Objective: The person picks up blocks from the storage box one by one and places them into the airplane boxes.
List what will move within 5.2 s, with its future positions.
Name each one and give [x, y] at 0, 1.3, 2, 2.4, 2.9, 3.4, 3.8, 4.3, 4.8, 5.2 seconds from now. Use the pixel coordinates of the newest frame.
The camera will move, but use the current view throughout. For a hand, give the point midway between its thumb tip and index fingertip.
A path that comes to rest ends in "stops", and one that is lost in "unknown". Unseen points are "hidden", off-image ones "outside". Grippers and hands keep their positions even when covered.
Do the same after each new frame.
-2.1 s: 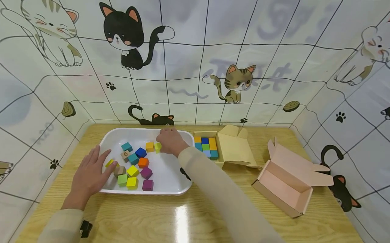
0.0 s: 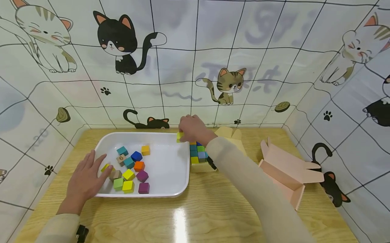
yellow-green block: [180, 136] [202, 156] [202, 159] stops
right hand: [183, 138] [205, 156] [206, 161] [204, 161] [203, 157] [183, 146] [159, 150] [150, 150] [148, 152] [148, 153]

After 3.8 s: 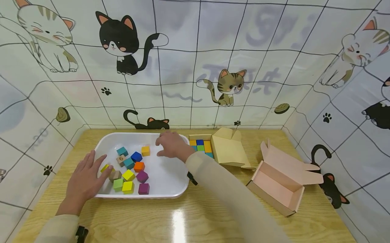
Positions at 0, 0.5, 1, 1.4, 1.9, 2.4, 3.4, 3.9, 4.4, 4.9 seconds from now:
light orange block: [146, 151] [146, 151] [145, 150] [144, 152] [146, 154] [155, 148] [205, 143] [211, 152] [212, 158] [211, 159]
right hand: [159, 151] [151, 150] [148, 153] [148, 154] [151, 154] [159, 148] [207, 144] [214, 152] [215, 158] [214, 160]

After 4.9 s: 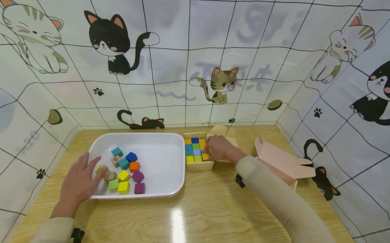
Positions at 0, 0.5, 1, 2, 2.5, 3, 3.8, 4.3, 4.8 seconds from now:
light orange block: [206, 157] [204, 159] [257, 142] stops
yellow cardboard box: [209, 150] [209, 150] [209, 150] [211, 148] [215, 145] [215, 145] [224, 142] [224, 142] [227, 139]
right hand: [209, 157] [209, 159] [204, 147] [209, 148] [211, 144] [207, 147] [216, 143] [218, 144] unknown

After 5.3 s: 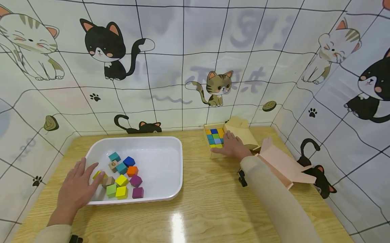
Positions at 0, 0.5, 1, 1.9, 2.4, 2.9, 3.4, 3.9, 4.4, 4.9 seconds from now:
yellow cardboard box: [227, 138] [234, 138] [243, 136] [252, 136] stops
pink cardboard box: [280, 167] [280, 167] [280, 167] [280, 167] [280, 167] [276, 172] [271, 174] [255, 179] [235, 185] [222, 187]
white plastic storage tub: [134, 169] [134, 169] [134, 169] [134, 169] [134, 169] [134, 169] [134, 169] [134, 169] [134, 169] [126, 168]
right hand: [221, 141] [229, 140] [239, 140] [249, 139] [255, 139] [263, 165] [257, 168] [241, 173] [220, 181] [207, 186]

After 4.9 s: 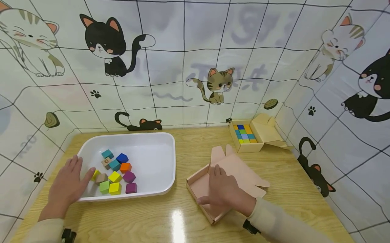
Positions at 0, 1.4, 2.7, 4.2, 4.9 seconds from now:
pink cardboard box: [222, 185] [198, 156] stops
white plastic storage tub: [126, 165] hidden [120, 165] stops
right hand: [207, 183] [206, 156] [214, 151] [216, 163] [210, 162]

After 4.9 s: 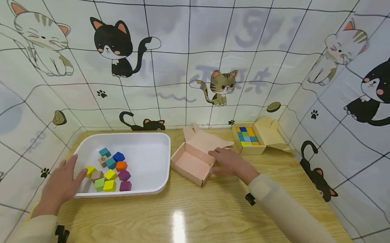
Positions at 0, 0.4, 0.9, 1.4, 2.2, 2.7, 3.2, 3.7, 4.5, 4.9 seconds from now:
right hand: [212, 162] [206, 168] [210, 173] [195, 152] [197, 158] [199, 161] [200, 157] stops

